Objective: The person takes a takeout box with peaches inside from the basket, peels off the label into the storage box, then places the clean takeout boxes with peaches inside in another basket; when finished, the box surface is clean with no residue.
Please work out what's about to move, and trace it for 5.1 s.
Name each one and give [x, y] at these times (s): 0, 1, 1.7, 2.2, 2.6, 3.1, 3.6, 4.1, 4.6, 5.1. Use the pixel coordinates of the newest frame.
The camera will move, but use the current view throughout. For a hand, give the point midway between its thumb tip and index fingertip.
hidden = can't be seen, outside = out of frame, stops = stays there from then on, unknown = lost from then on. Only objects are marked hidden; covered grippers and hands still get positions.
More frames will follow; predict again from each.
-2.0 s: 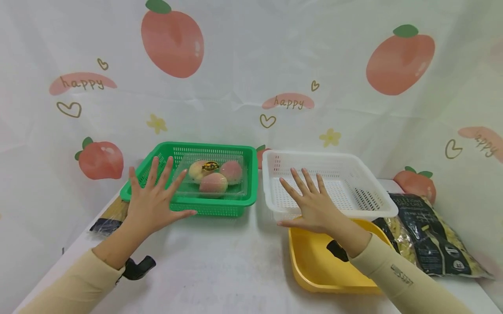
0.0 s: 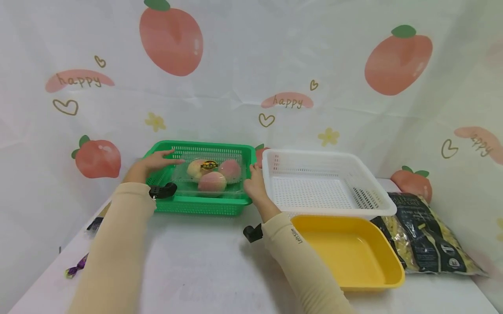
clear plastic takeout box of peaches: [209, 175] [209, 175] [204, 171] [202, 167] [200, 162] [196, 154] [184, 161] [173, 182] [168, 222] [172, 245]
black and gold sticker label: [209, 165] [209, 165] [204, 162] [202, 158] [200, 153] [193, 143] [178, 150] [167, 172] [160, 211] [168, 234]
left hand: [175, 154] [179, 164] [172, 155] [168, 152] [162, 148] [150, 145] [131, 154] [113, 178] [102, 217] [109, 239]

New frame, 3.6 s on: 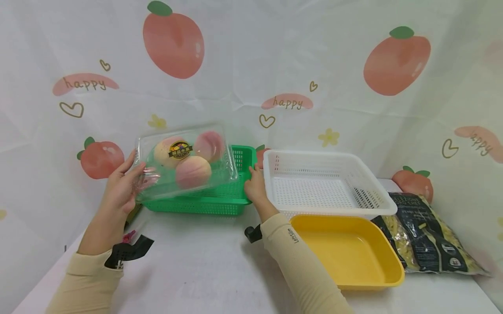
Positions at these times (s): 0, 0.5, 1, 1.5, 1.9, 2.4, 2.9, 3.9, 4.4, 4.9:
clear plastic takeout box of peaches: [186, 161] [175, 182] [169, 220] [174, 243] [181, 254] [194, 256] [212, 261] [239, 259] stops
black and gold sticker label: [180, 150] [169, 171] [162, 209] [170, 231] [178, 244] [192, 246] [210, 246] [238, 243] stops
left hand: [135, 155] [116, 177] [107, 216] [113, 237] [123, 250] [143, 246] [163, 245] [192, 243] [196, 239] [211, 229]

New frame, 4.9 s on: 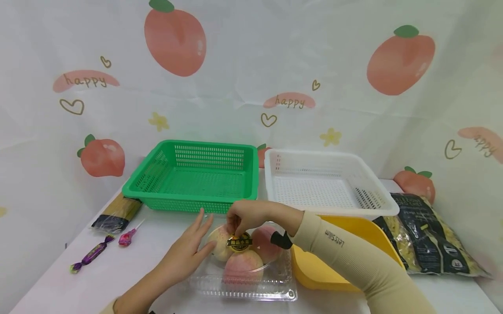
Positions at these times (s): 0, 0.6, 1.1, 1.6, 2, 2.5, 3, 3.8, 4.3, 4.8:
black and gold sticker label: [239, 242] [239, 242] [239, 241] [239, 241] [240, 242] [239, 241] [239, 239] [261, 220] [288, 217] [316, 228]
right hand: [232, 238] [231, 238] [231, 237] [231, 235] [234, 237] [239, 236] [239, 232] [262, 216] [289, 214] [318, 223]

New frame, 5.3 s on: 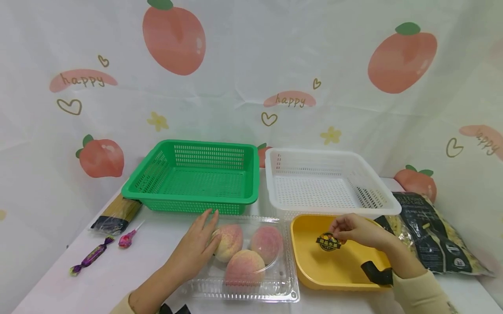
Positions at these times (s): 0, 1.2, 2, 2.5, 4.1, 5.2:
black and gold sticker label: [330, 242] [330, 252] stops
right hand: [331, 237] [333, 247] [345, 234] [370, 209] [371, 167] [372, 178]

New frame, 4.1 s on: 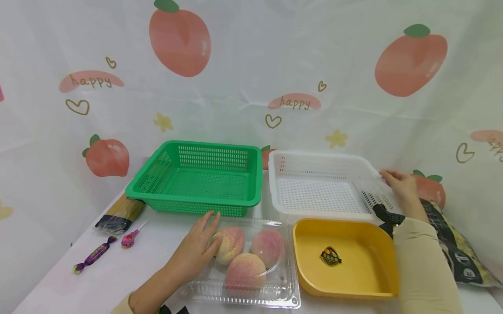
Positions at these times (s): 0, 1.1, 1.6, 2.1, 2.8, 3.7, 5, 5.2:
clear plastic takeout box of peaches: [242, 261] [242, 261] [242, 262] [238, 267] [232, 268] [265, 218] [311, 170] [312, 173]
right hand: [377, 171] [378, 182] [378, 182] unknown

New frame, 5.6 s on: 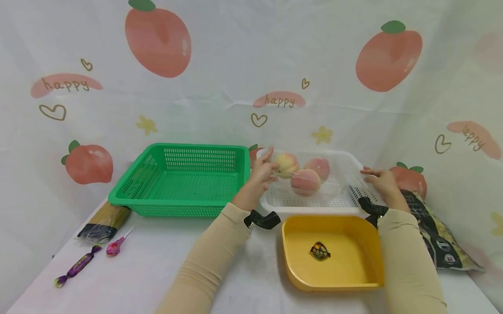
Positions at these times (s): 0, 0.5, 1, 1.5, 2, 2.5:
clear plastic takeout box of peaches: [303, 173] [304, 177] [313, 179] [318, 180] stops
left hand: [275, 155] [276, 159] [282, 163] [290, 167] [289, 166] [265, 154]

